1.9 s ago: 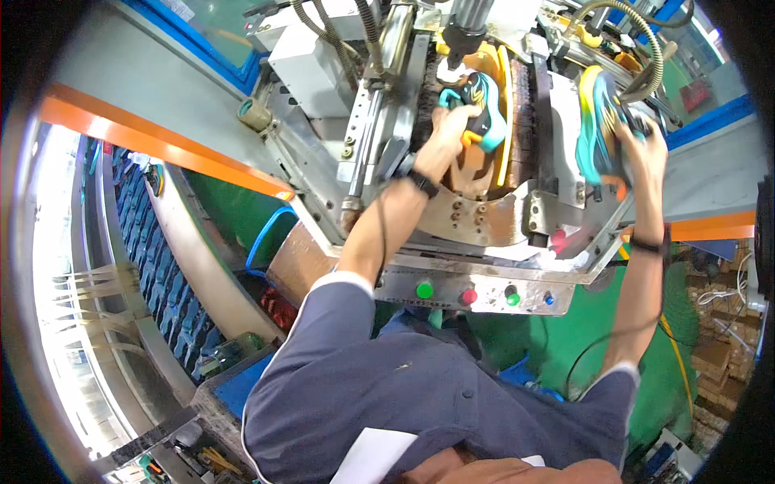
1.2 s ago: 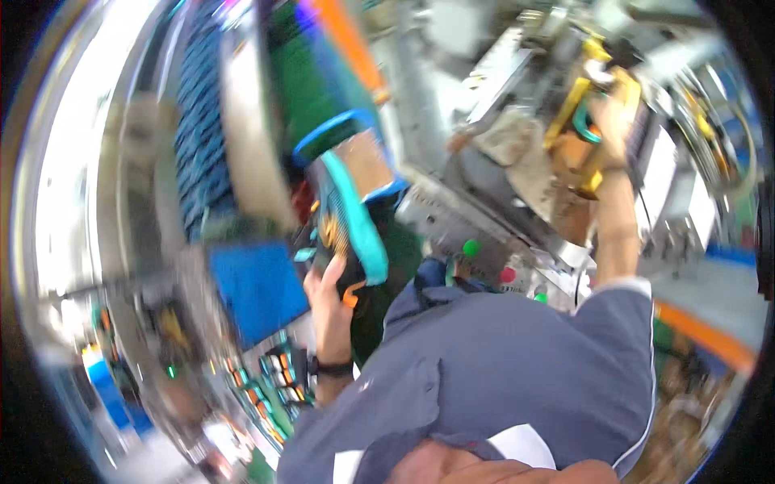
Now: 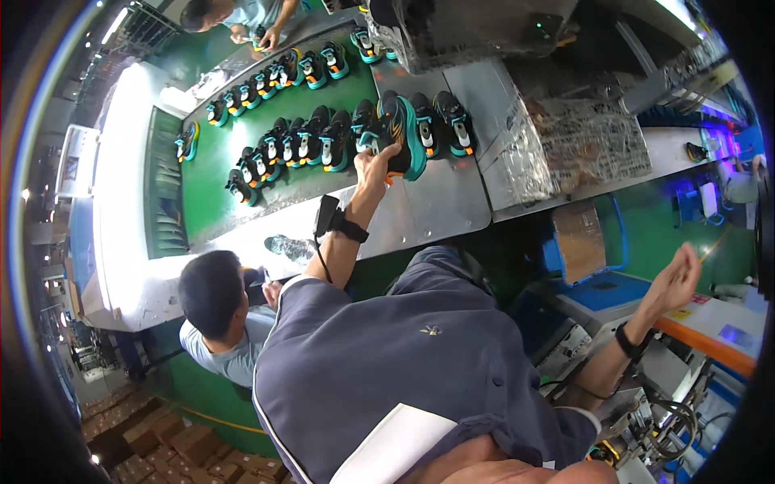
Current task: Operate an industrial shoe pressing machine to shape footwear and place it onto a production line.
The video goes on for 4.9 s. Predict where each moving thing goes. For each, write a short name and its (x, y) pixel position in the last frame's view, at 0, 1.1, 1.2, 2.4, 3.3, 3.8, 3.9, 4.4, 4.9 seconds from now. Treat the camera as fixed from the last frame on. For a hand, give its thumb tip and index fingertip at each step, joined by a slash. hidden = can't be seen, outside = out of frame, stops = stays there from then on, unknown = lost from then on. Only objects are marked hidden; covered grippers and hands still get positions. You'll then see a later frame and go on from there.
black and teal sneaker: (400, 136) (398, 111) (417, 112) (361, 129) stops
black sneaker with teal and yellow sole: hidden hidden hidden hidden (583, 447) (583, 447) (585, 450) (586, 449) (614, 354)
black sneaker with teal and yellow sole: hidden hidden hidden hidden (587, 443) outside outside (561, 474) (582, 444)
left hand: (396, 145)/(393, 148) (389, 100)/(387, 110) (408, 95)/(406, 101) (480, 169)/(486, 161) (582, 442)/(594, 431) (581, 456)/(588, 442) (576, 455)/(589, 443) (594, 442)/(592, 439) (614, 353)/(613, 340)

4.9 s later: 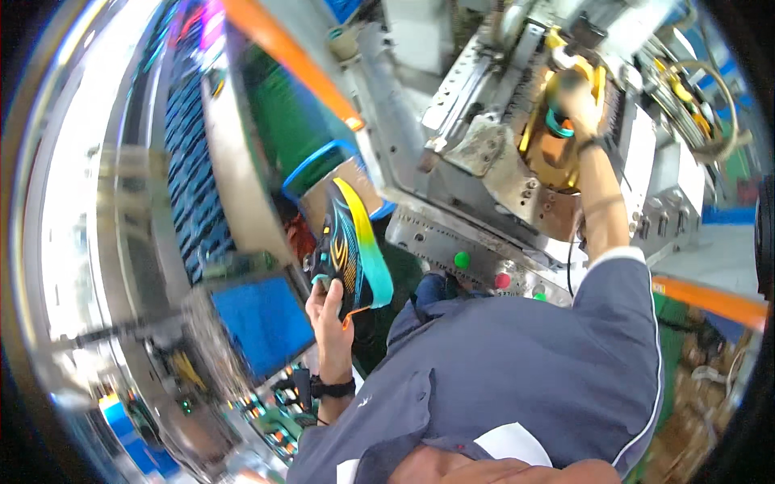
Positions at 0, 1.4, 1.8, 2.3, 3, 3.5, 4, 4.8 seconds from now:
black sneaker with teal and yellow sole: (351, 252) (274, 422) (268, 418) stops
black sneaker with teal and yellow sole: (562, 106) hidden hidden hidden hidden (627, 179) (627, 179) (517, 186)
black sneaker with teal and yellow sole: hidden hidden hidden hidden (144, 406) (452, 295) (628, 270) (593, 127)
left hand: (337, 279)/(335, 267) (277, 428)/(280, 424) (268, 419)/(274, 419) (266, 414)/(269, 427) (206, 427)/(203, 391) (420, 314)/(454, 275) (607, 171)/(588, 146) (486, 211)/(481, 189)
right hand: (562, 90)/(587, 86) (123, 404)/(115, 405) unknown

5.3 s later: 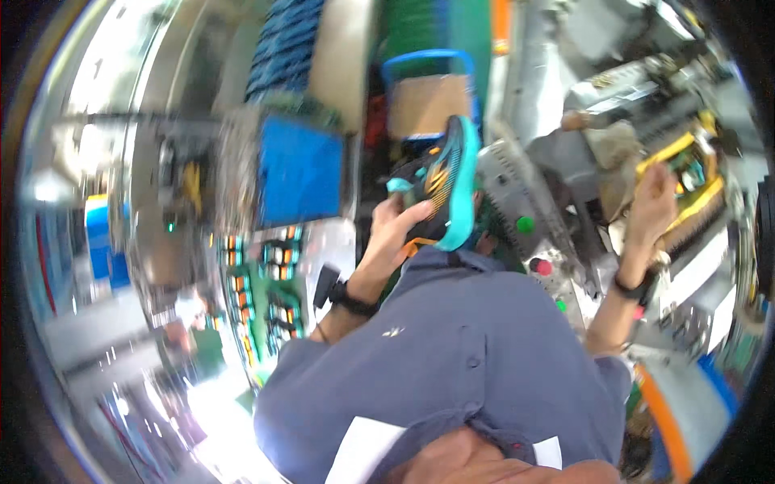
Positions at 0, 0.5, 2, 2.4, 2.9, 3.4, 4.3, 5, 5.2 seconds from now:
black sneaker with teal and yellow sole: (438, 188) (332, 280) hidden hidden hidden hidden hidden hidden hidden
black and teal sneaker: hidden hidden hidden hidden hidden hidden (124, 144) (196, 172) (220, 164)
left hand: (427, 207)/(430, 192) (350, 281)/(349, 270) (129, 348)/(115, 320) (116, 298)/(97, 274) (140, 221)/(160, 148) (118, 148)/(118, 158) (128, 144)/(124, 151) (197, 218)/(177, 195) (231, 192)/(197, 174)
right hand: (648, 172)/(655, 168) (525, 187)/(528, 180) (246, 100)/(261, 98) (243, 111)/(257, 110) (244, 117)/(248, 110) (242, 117)/(237, 111) (243, 118)/(237, 111) (217, 149)/(214, 119) (230, 162)/(220, 132)

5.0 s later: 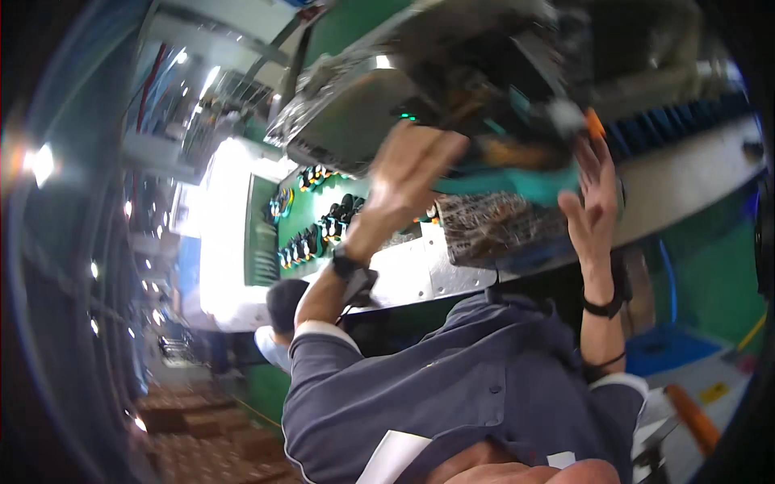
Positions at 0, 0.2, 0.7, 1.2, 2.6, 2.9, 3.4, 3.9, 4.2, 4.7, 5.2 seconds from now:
black and teal sneaker: (509, 151) (531, 179) (536, 174) (537, 173) (539, 176) (530, 179) (493, 161) (493, 152) (505, 151) (507, 151) (531, 241)
left hand: (439, 172)/(458, 133) (496, 200)/(499, 135) (528, 198)/(508, 139) (527, 200)/(508, 138) (526, 197)/(511, 140) (524, 192)/(508, 140) (492, 180)/(487, 145) (488, 182)/(490, 167) (489, 220)/(485, 223) (492, 198)/(471, 208) (484, 180)/(484, 192)
right hand: (558, 190)/(592, 142) (540, 201)/(577, 165) (554, 208)/(588, 179) (559, 206)/(589, 189) (556, 208)/(586, 183) (537, 216)/(571, 186) (515, 184)/(554, 138) (517, 184)/(536, 140) (509, 179)/(541, 142) (513, 177)/(542, 142) (517, 275)/(574, 279)

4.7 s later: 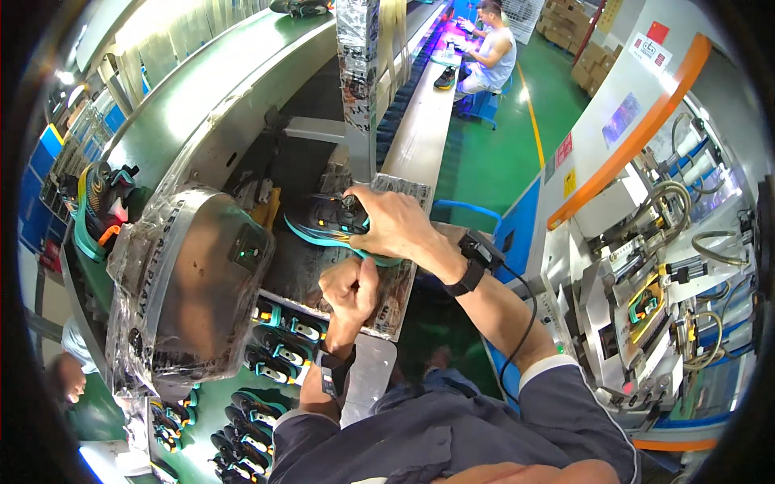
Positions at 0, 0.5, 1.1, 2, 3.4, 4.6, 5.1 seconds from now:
black sneaker with teal and yellow sole: (644, 305) (644, 305) (644, 305) (637, 305) (323, 404) hidden hidden
black and teal sneaker: (337, 224) (436, 234) (664, 365) (655, 320) hidden hidden hidden
black sneaker with teal and yellow sole: (103, 208) (103, 208) (103, 208) (103, 208) (103, 208) (103, 208) (121, 181)
left hand: (368, 257)/(359, 285) (350, 252)/(352, 267) (637, 317)/(631, 310) (632, 301)/(626, 294) (326, 411)/(320, 410) (63, 318)/(62, 307) (103, 172)/(106, 184)
right hand: (358, 236)/(357, 193) (448, 266)/(474, 223) (661, 379)/(660, 380) (665, 318)/(665, 324) (544, 304)/(544, 299) (412, 226)/(409, 219) (402, 234)/(401, 229)

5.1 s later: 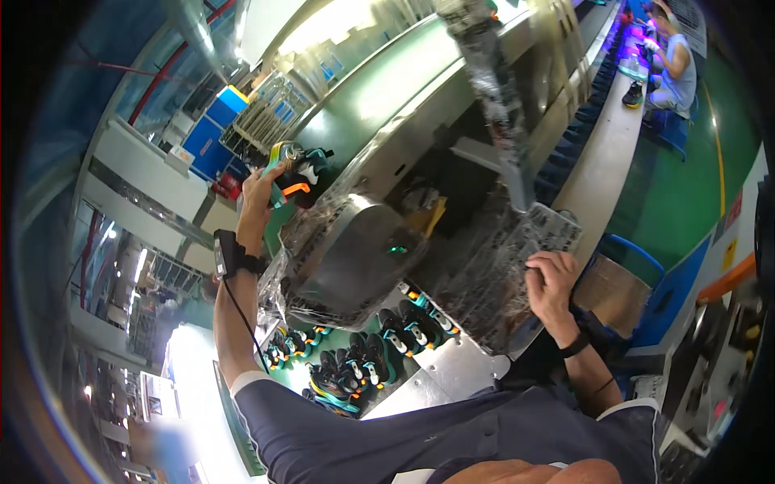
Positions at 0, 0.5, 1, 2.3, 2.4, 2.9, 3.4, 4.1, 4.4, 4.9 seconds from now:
black sneaker with teal and yellow sole: (294, 173) (506, 235) (524, 233) (526, 232) (525, 234) (555, 226) (567, 230) (584, 222) (586, 227) (597, 240)
black and teal sneaker: (379, 359) (379, 359) (379, 359) (379, 359) (379, 359) (379, 359) (383, 360) (393, 348) stops
black and teal sneaker: (360, 361) (360, 361) (360, 361) (360, 361) (360, 361) (354, 355) (362, 351) (379, 352) stops
black and teal sneaker: (345, 369) (345, 369) (345, 369) (345, 369) (345, 369) (345, 369) (345, 369) (350, 364) (365, 360) (371, 360)
left hand: (278, 163)/(282, 170) (479, 267)/(472, 239) (506, 283)/(490, 265) (506, 295)/(495, 281) (501, 297)/(491, 284) (372, 362)/(351, 367) (366, 353)/(360, 354) (358, 359)/(352, 361) (361, 348)/(354, 349) (332, 370)/(326, 372)
right hand: (535, 270)/(535, 266) (513, 309)/(533, 259) (556, 248)/(557, 210) (533, 235)/(533, 207) (533, 235)/(534, 208) (548, 230)/(544, 202) (552, 232)/(550, 204) (564, 221)/(569, 189) (563, 221)/(563, 198) (566, 221)/(569, 201)

